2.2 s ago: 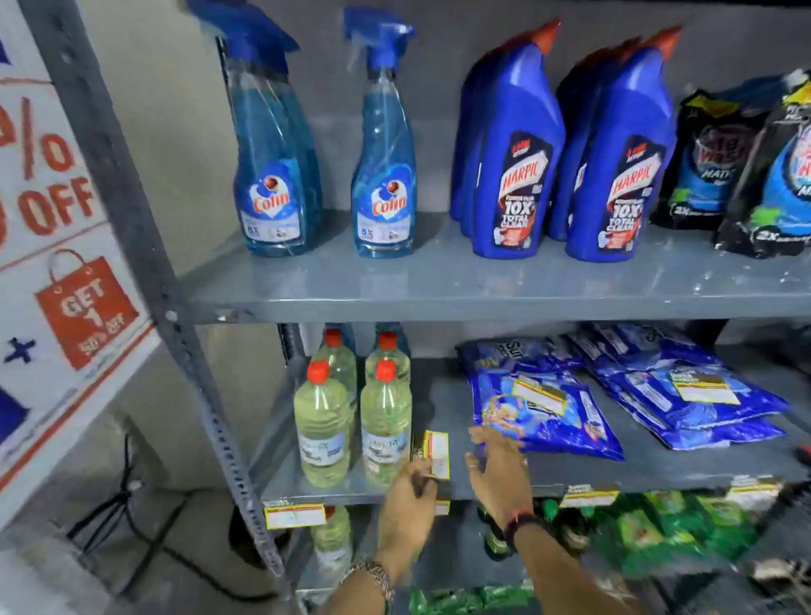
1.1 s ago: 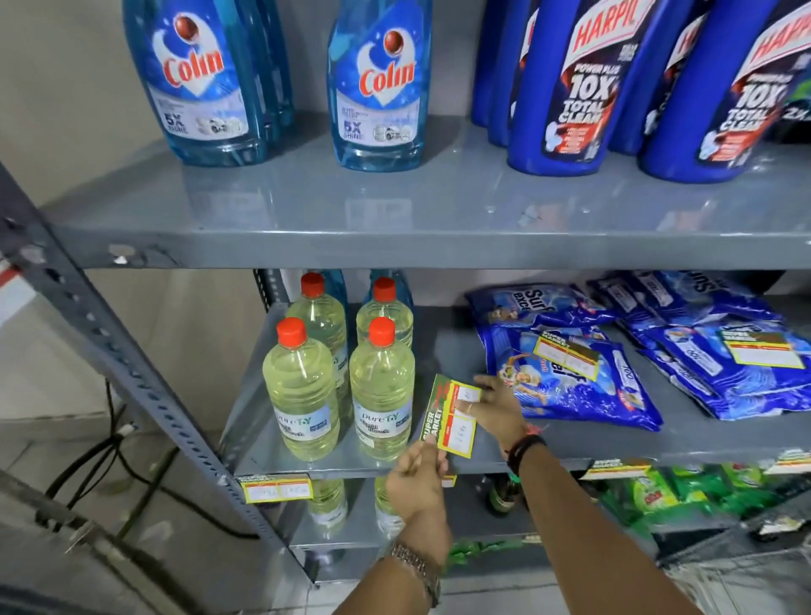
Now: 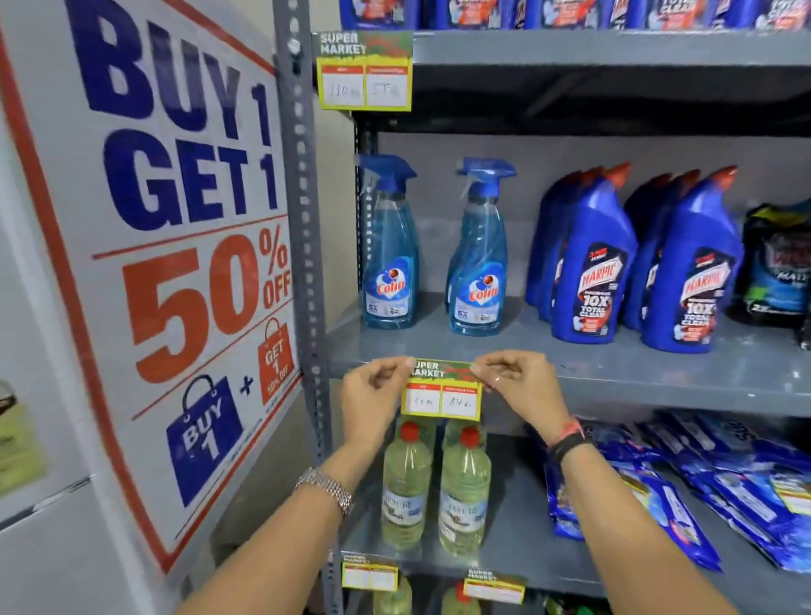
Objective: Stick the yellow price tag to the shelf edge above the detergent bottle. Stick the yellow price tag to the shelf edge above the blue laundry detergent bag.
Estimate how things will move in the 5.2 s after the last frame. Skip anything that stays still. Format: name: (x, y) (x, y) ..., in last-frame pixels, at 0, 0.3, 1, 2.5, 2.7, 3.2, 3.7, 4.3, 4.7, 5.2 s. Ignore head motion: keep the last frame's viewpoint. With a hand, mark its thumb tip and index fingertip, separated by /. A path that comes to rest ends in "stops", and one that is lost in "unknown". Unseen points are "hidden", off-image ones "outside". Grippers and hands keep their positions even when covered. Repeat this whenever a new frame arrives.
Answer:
yellow price tag: (442, 389) (451, 327) (442, 396) (441, 394) (443, 395) (429, 393) stops
yellow price tag: (635, 488) (635, 488) (635, 488) (635, 488) (635, 488) (635, 488) (637, 479) (629, 483) (673, 474) (752, 308)
left hand: (412, 362)/(411, 363) (414, 302)/(410, 299) (413, 373)/(408, 372) (429, 365)/(425, 354) (431, 363)/(422, 354) (473, 428)/(467, 410) (611, 468)/(608, 463) (612, 459)/(610, 466) (649, 460)/(649, 457) (719, 290)/(706, 285)
right hand: (473, 368)/(475, 367) (487, 305)/(487, 296) (472, 376)/(475, 372) (458, 376)/(459, 355) (456, 370)/(458, 355) (556, 418)/(532, 387) (682, 490)/(674, 484) (647, 485)/(645, 485) (705, 467)/(701, 460) outside/(803, 284)

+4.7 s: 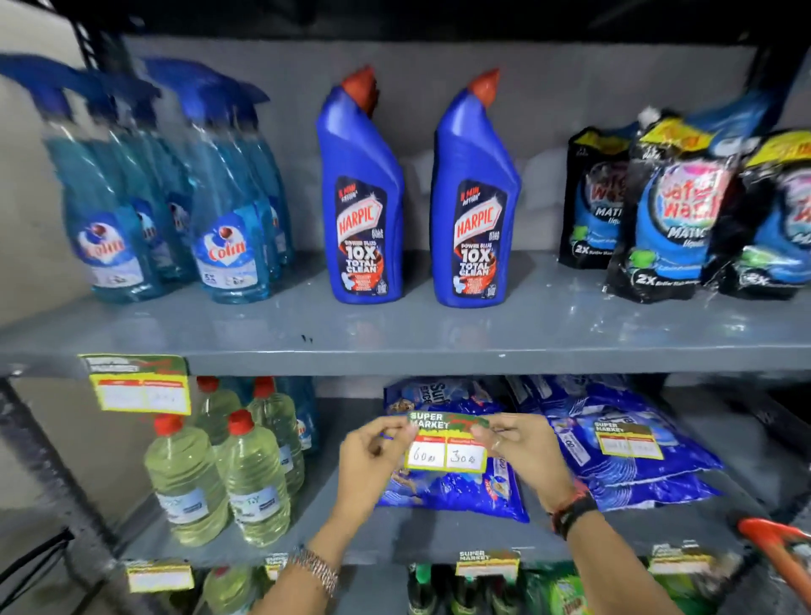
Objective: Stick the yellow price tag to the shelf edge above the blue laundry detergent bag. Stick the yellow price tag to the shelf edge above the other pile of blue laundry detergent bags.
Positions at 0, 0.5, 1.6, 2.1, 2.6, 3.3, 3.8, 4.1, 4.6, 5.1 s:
yellow price tag: (446, 443) (445, 254) (418, 382) (420, 381) (420, 378) (408, 384) stops
yellow price tag: (627, 440) (627, 440) (627, 440) (627, 440) (627, 440) (627, 440) (627, 440) (628, 439) (678, 444) outside
left hand: (412, 432)/(413, 428) (383, 233)/(384, 227) (383, 361)/(377, 355) (399, 350)/(389, 328) (405, 355)/(401, 333) (517, 441)/(497, 412) (594, 446)/(594, 443) (600, 437)/(599, 439) (650, 431)/(650, 438) (802, 273)/outside
right hand: (471, 434)/(471, 426) (499, 232)/(506, 219) (453, 365)/(463, 367) (426, 359)/(464, 318) (438, 354)/(443, 325) (550, 410)/(536, 395) (670, 452)/(668, 445) (644, 424)/(660, 439) (692, 439)/(701, 436) outside

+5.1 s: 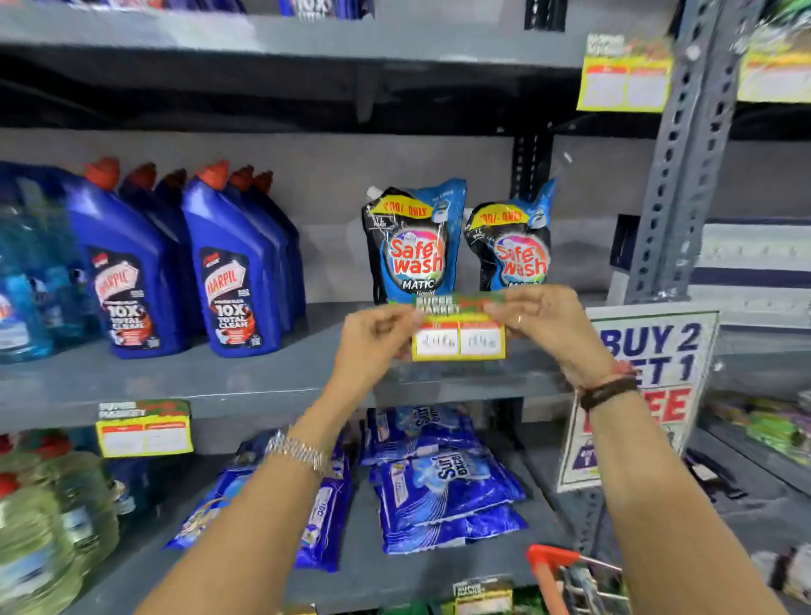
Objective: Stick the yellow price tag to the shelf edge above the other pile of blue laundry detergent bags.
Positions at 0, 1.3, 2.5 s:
yellow price tag: (457, 328) (478, 407) (481, 407)
left hand: (420, 317)/(427, 318) (452, 387)/(449, 385) (462, 380)/(465, 362)
right hand: (485, 311)/(487, 301) (501, 391)/(502, 385) (503, 382)/(491, 359)

